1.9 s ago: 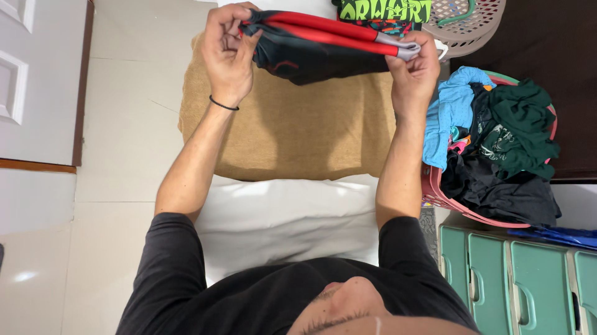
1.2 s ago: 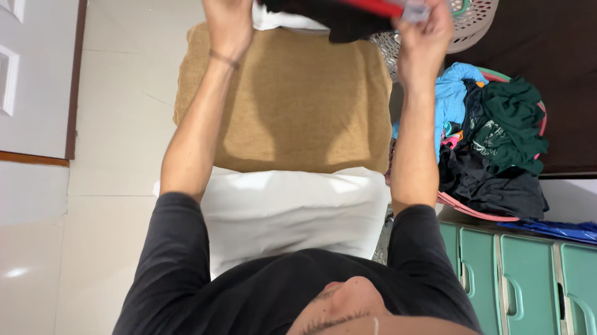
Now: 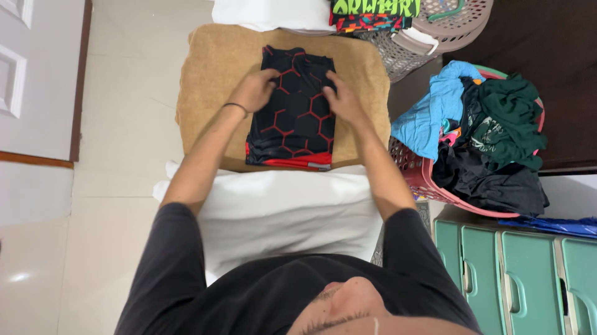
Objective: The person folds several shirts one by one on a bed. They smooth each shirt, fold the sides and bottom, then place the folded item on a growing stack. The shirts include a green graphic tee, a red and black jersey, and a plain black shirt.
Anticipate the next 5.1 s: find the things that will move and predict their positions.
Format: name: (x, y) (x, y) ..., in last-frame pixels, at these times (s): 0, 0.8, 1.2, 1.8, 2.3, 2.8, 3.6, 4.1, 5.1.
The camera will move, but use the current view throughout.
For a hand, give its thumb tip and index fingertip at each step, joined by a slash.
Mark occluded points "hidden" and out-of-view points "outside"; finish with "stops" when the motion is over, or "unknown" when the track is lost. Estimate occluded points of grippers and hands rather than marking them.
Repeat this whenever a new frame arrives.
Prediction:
black and red hexagon-pattern jersey: (293, 109) (300, 99) stops
left hand: (271, 84)/(277, 74) (281, 81)/(273, 59) (281, 80)/(272, 58) (296, 85)/(288, 58) (303, 95)/(300, 69) (303, 96)/(301, 70) (301, 91)/(291, 65) (301, 91)/(291, 65) (292, 95)/(287, 71)
right hand: (327, 91)/(330, 77) (320, 79)/(334, 61) (320, 79)/(333, 62) (316, 77)/(330, 55) (304, 87)/(317, 62) (303, 88)/(315, 65) (308, 83)/(325, 57) (308, 84)/(324, 62) (293, 100)/(303, 76)

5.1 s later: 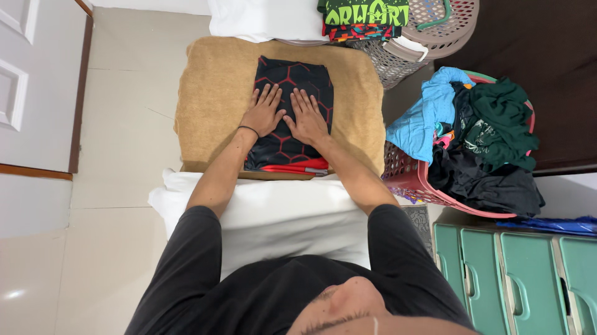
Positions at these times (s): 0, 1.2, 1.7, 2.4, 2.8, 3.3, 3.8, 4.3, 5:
left hand: (284, 112)/(279, 89) (290, 150)/(285, 126) (291, 147)/(287, 123) (291, 161)/(285, 123) (298, 161)/(299, 129) (295, 157)/(294, 128) (283, 146)/(284, 122) (247, 135)/(263, 127) (246, 145)/(269, 135)
right hand: (286, 117)/(294, 94) (286, 146)/(292, 120) (287, 144)/(293, 115) (285, 142)/(292, 116) (313, 140)/(320, 137) (308, 150)/(315, 143) (292, 156)/(295, 153) (334, 132)/(334, 130) (322, 158)/(327, 152)

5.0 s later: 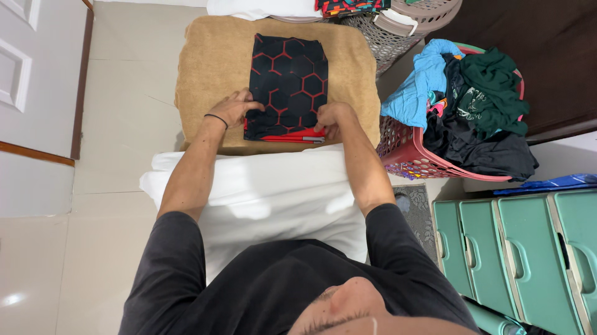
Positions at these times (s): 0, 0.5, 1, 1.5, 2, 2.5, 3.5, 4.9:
black and red hexagon-pattern jersey: (287, 89) (289, 89) (289, 95) (288, 97) (287, 91) (289, 90) (282, 104) (281, 85)
left hand: (240, 121)/(262, 110) (247, 121)/(258, 113) (244, 125)/(263, 124) (249, 72)/(242, 72) (252, 44)/(252, 39) (256, 92)/(263, 80) (246, 134)/(260, 130) (280, 93)/(272, 68)
right hand: (315, 131)/(319, 126) (329, 120)/(320, 120) (336, 134)/(325, 134) (330, 131)/(323, 134) (329, 128)/(320, 132) (329, 135)/(315, 128) (331, 132)/(324, 130) (284, 84)/(295, 61)

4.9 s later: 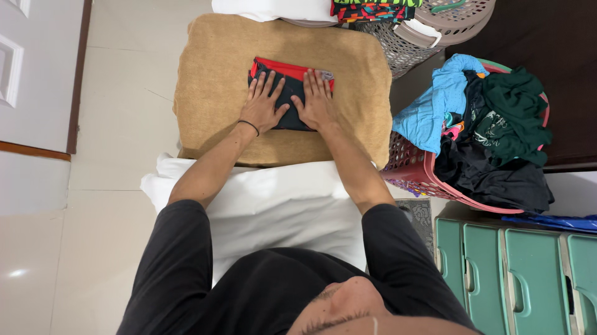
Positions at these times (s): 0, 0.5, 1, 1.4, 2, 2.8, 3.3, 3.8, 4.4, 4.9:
left hand: (288, 106)/(282, 78) (287, 99)/(278, 72) (287, 101)/(279, 76) (280, 96)/(277, 79) (281, 114)/(283, 95) stops
right hand: (293, 96)/(307, 71) (310, 85)/(317, 66) (289, 96)/(294, 75) (291, 95)/(299, 74) (290, 96)/(299, 76) (290, 95)/(298, 79) (288, 99)/(298, 80) (289, 100)/(296, 80) (290, 99)/(298, 78) (294, 99)/(302, 76)

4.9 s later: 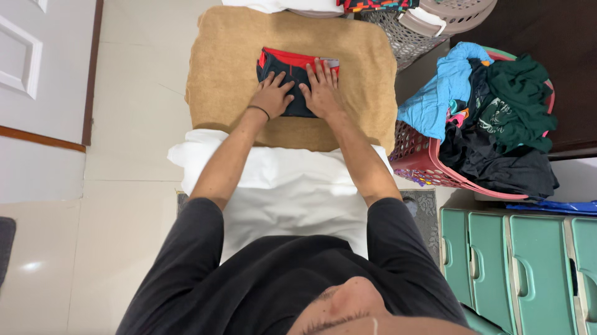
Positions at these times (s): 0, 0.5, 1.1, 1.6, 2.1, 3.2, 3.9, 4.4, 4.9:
left hand: (291, 98)/(292, 82) (293, 91)/(286, 68) (295, 90)/(283, 64) (297, 91)/(285, 65) (297, 93)/(285, 66) (297, 93)/(291, 68) (299, 95)/(294, 71) (304, 97)/(299, 73) (297, 89)/(290, 66)
right hand: (302, 86)/(310, 64) (301, 83)/(315, 60) (312, 77)/(323, 58) (301, 84)/(313, 60) (311, 74)/(319, 59) (299, 86)/(310, 65) (301, 86)/(310, 66) (299, 89)/(304, 68) (307, 82)/(317, 60)

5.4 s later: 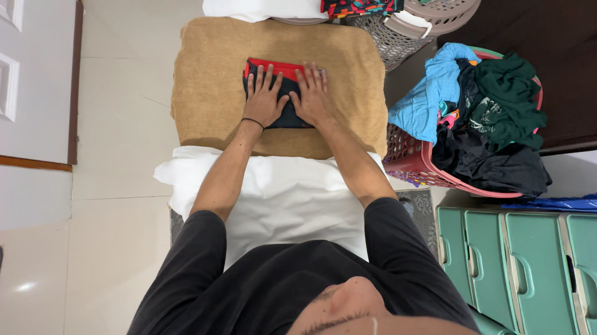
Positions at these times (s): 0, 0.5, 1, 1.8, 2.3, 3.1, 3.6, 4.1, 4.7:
black and red hexagon-pattern jersey: (285, 94) (285, 94) (285, 94) (285, 94) (291, 100) (296, 101) (313, 78) outside outside
left hand: (287, 98)/(280, 74) (289, 100)/(284, 76) (288, 98)/(280, 76) (287, 95)/(277, 73) (272, 88)/(260, 69) (273, 102)/(259, 83) (280, 77)/(276, 59) unknown
right hand: (292, 94)/(299, 70) (295, 90)/(305, 69) (297, 88)/(309, 66) (319, 77)/(314, 77) (314, 95)/(317, 92) (321, 92)/(316, 88) (342, 76)/(331, 76) outside outside

